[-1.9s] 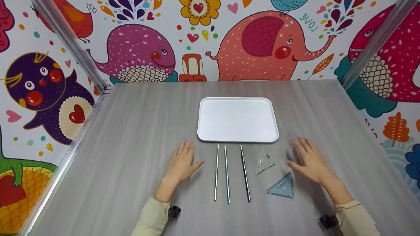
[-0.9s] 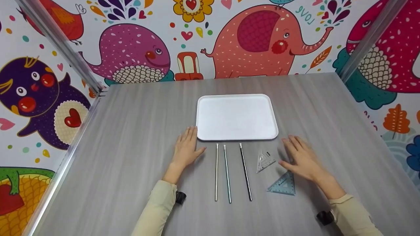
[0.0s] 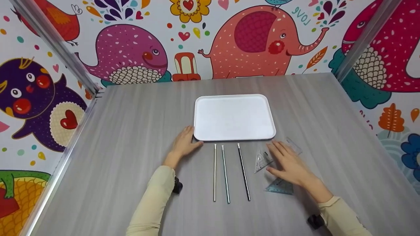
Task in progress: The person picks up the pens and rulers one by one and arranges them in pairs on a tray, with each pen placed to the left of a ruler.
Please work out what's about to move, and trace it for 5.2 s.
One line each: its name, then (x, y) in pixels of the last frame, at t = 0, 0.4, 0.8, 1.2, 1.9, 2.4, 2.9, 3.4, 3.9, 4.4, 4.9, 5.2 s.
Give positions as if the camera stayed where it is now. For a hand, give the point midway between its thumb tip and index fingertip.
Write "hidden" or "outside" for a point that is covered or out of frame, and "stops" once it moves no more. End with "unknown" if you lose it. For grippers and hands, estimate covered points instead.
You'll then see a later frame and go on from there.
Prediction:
right hand: (268, 159) (266, 160) (267, 157) (258, 161) (251, 165) (243, 168) (234, 172) (229, 175) (224, 181) (220, 184) (217, 192) (214, 191)

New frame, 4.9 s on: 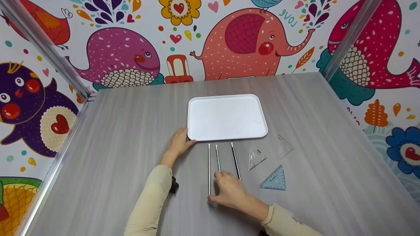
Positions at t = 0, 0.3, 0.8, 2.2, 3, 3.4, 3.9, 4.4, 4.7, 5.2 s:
gold pencil: (209, 172) (209, 172) (210, 171) (198, 177) (208, 173) (212, 170) (216, 161) (216, 152) (216, 147) (216, 140)
right hand: (212, 190) (209, 190) (209, 192) (213, 196) (224, 196) (228, 192) (230, 184) (227, 175) (226, 170) (224, 162)

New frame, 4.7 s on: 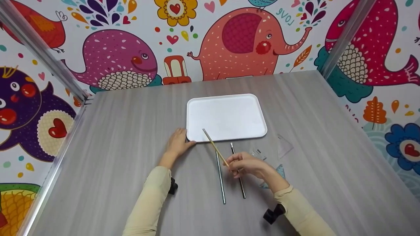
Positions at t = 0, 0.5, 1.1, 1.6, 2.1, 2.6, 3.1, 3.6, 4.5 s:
gold pencil: (216, 147) (216, 141) (208, 132) (207, 126) (202, 123) (200, 121) (196, 118) (198, 114) (196, 118)
right hand: (227, 171) (224, 163) (213, 155) (211, 149) (206, 145) (202, 140) (198, 135) (199, 132) (198, 136)

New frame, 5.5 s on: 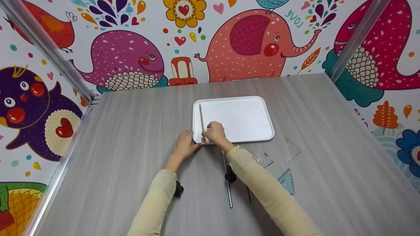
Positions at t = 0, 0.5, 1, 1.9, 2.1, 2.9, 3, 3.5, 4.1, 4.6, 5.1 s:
right hand: (206, 134) (210, 128) (207, 126) (215, 139) (223, 139) (250, 143) (254, 142) unknown

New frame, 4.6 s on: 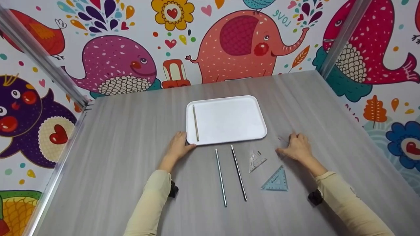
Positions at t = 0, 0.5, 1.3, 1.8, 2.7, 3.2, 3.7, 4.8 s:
clear pinkish triangle ruler: (283, 144) (284, 144) (284, 143) (279, 143) (263, 130) (251, 128) (242, 127) (224, 123)
right hand: (284, 147) (283, 149) (286, 143) (284, 141) (269, 128) (255, 124) (246, 124) (229, 119)

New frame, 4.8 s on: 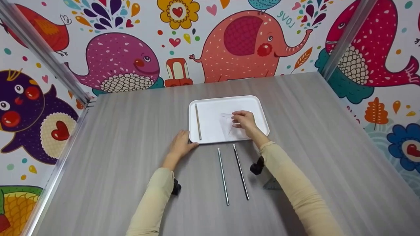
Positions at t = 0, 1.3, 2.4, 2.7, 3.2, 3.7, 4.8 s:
clear pinkish triangle ruler: (227, 122) (212, 121) (207, 121) stops
right hand: (232, 119) (217, 119) (211, 119) (211, 119) (214, 121) (213, 120) (211, 132)

